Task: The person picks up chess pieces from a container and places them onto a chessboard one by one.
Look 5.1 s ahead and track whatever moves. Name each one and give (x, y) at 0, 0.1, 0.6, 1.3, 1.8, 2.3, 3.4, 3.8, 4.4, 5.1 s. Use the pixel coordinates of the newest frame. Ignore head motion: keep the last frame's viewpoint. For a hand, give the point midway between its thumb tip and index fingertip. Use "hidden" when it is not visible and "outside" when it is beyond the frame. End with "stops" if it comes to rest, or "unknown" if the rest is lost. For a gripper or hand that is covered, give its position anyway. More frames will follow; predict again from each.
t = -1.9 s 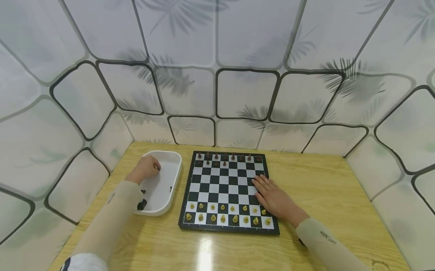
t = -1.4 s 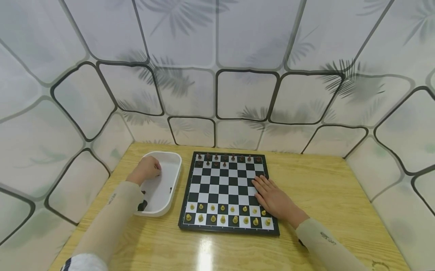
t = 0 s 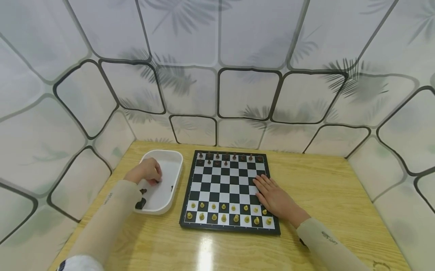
dark brown chess pawn: (158, 181) (158, 180) (161, 179) (167, 156) (181, 149) (199, 149) (229, 156) (234, 159) (234, 162) (234, 164)
left hand: (160, 179) (160, 179) (160, 179) (169, 157) (184, 150) (201, 150) (231, 157) (235, 160) stops

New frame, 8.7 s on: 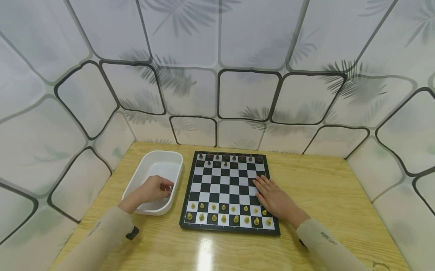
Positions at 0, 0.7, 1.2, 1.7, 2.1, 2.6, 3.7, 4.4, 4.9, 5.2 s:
dark brown chess pawn: (171, 188) (171, 187) (170, 186) (169, 188) (164, 182) (164, 164) (209, 156) (234, 159) (243, 161) (244, 162)
left hand: (173, 191) (173, 188) (173, 190) (172, 192) (165, 184) (166, 164) (211, 158) (235, 161) (244, 162) (246, 162)

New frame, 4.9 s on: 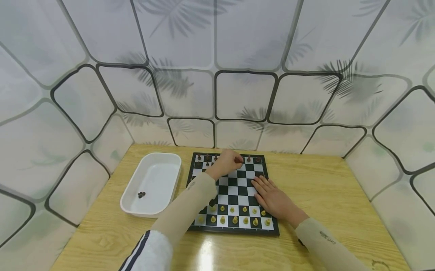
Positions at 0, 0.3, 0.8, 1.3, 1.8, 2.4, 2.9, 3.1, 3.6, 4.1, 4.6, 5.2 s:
left hand: (243, 163) (244, 163) (243, 164) (243, 165) (242, 164) (222, 155) (191, 154) (177, 159) (154, 174) (148, 187) stops

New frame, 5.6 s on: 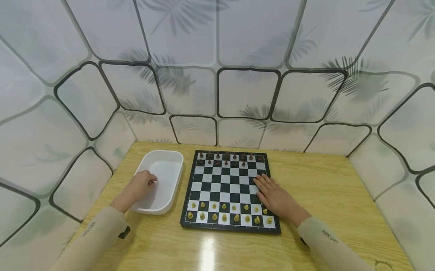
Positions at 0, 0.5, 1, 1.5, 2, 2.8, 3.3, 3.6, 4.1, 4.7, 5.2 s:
dark brown chess pawn: (152, 182) (156, 178) (161, 171) (171, 163) (183, 159) (200, 155) (215, 156) (226, 156) (242, 158) (251, 161) (253, 162)
left hand: (155, 183) (159, 180) (162, 171) (174, 163) (185, 159) (200, 156) (216, 156) (227, 157) (243, 159) (254, 160) (255, 161)

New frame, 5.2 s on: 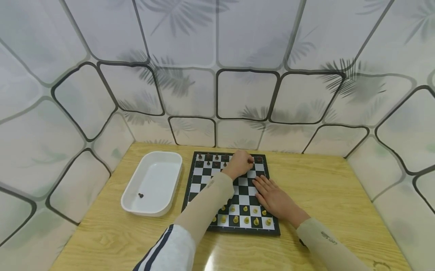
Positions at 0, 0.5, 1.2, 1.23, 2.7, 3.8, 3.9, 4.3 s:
left hand: (254, 162) (253, 164) (253, 164) (253, 164) (191, 148) (148, 187) stops

